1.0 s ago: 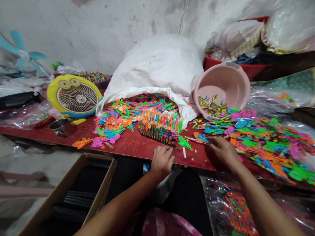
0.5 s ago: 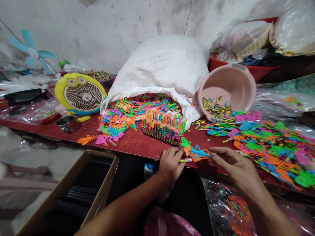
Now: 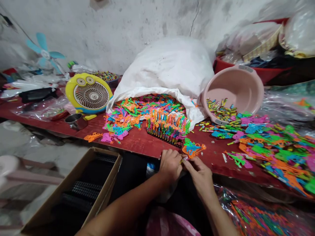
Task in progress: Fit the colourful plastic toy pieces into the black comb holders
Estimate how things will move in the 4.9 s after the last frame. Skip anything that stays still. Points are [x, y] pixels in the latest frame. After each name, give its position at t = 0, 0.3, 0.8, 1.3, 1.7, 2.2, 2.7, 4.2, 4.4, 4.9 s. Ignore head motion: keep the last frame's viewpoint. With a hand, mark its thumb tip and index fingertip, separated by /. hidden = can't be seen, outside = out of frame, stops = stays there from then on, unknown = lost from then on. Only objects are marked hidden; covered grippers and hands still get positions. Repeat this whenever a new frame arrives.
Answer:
black comb holder filled with colourful toys: [167, 128] [167, 129] [168, 132] [167, 135] [167, 134] [159, 132] [158, 133] [151, 133] [151, 132] [156, 127]
blue and orange plastic toy pieces: [193, 149] [204, 144] [200, 144] [196, 141] [192, 141] hidden hidden hidden hidden hidden
left hand: [183, 162]/[183, 158] [155, 137]/[146, 129] [154, 140]/[148, 132] [154, 145]/[146, 136] [151, 144]/[143, 133] [195, 139]/[191, 136] [192, 138]/[189, 139] [160, 156]/[158, 153] [154, 153]/[149, 146] [155, 148]/[151, 142]
right hand: [185, 160]/[184, 159] [189, 147]/[189, 151] [185, 146]/[184, 151] [185, 146]/[187, 156] [184, 148]/[184, 150] [184, 147]/[183, 146] [183, 148]/[182, 144] [197, 147]/[193, 143] [174, 146]/[168, 141] [170, 153]/[164, 146]

